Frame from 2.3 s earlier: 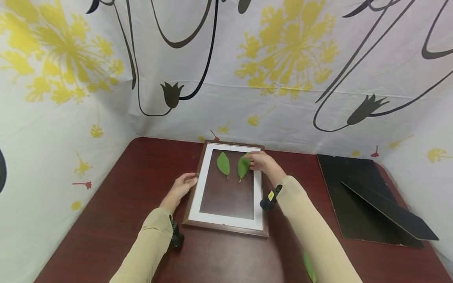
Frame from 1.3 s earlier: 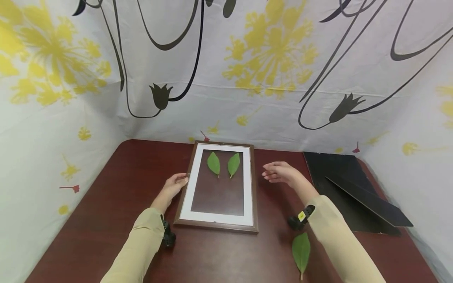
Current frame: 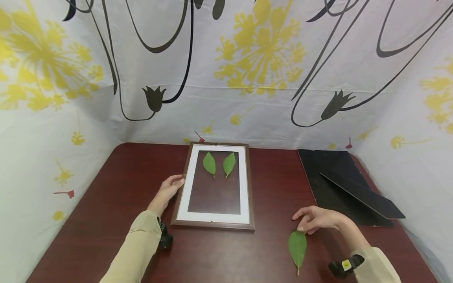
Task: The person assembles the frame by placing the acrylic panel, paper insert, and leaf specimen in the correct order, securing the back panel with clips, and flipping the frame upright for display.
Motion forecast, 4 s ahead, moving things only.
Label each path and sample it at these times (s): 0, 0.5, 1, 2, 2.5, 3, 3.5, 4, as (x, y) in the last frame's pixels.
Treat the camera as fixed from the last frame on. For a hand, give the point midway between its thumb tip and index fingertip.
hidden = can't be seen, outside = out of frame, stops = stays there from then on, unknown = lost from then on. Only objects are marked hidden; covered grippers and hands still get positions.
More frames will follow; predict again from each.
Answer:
large green leaf: (297, 248) (296, 247) (289, 233) (255, 202) (238, 196) (221, 193) stops
right hand: (301, 225) (298, 228) (291, 215) (256, 186) (239, 180) (225, 177) (227, 169) (244, 170)

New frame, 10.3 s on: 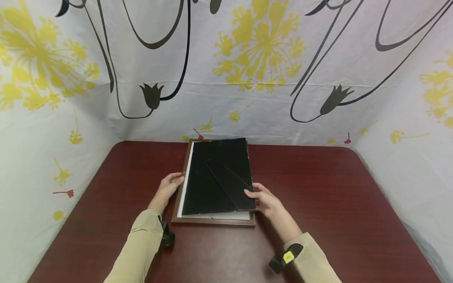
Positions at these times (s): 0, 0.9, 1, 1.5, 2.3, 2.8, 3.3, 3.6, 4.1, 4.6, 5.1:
wooden picture frame: (216, 182) (216, 182) (216, 182) (216, 182) (216, 182) (216, 182) (215, 181) (222, 182) (226, 182) stops
left hand: (186, 175) (187, 175) (188, 175) (186, 175) (186, 175) (186, 175) (187, 175) (192, 174) (197, 175) stops
right hand: (250, 190) (247, 193) (247, 193) (250, 186) (253, 166) (252, 166) (252, 165) (255, 166) stops

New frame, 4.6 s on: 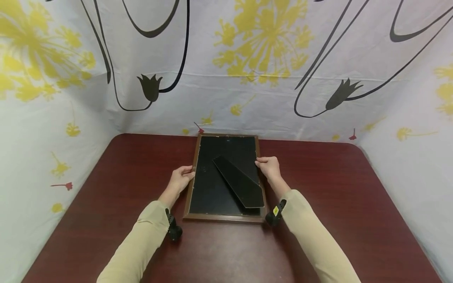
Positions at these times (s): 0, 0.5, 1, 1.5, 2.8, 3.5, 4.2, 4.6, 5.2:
left hand: (197, 170) (197, 170) (197, 170) (197, 170) (197, 176) (198, 176) (199, 155) (201, 149) (199, 148)
right hand: (261, 160) (259, 164) (266, 173) stops

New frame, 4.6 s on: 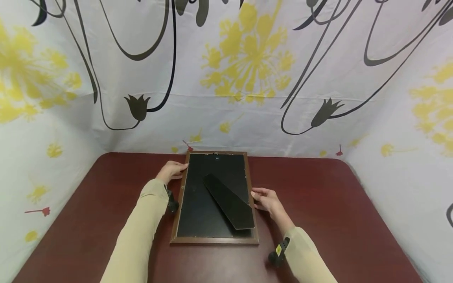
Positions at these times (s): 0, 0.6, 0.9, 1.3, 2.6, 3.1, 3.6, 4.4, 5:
left hand: (190, 165) (188, 164) (189, 164) (192, 162) (218, 158) (218, 159) (205, 163) (190, 173) (190, 173)
right hand: (256, 191) (255, 191) (256, 191) (256, 191) (256, 191) (256, 191) (257, 195) (249, 218) (232, 218)

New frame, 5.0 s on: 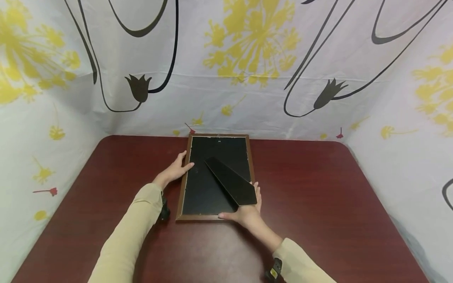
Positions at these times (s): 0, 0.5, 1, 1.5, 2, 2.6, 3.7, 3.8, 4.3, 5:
right hand: (236, 199) (227, 199) (229, 197) (241, 192) (259, 184) (255, 187) (258, 186) (258, 186) (259, 178) (260, 161)

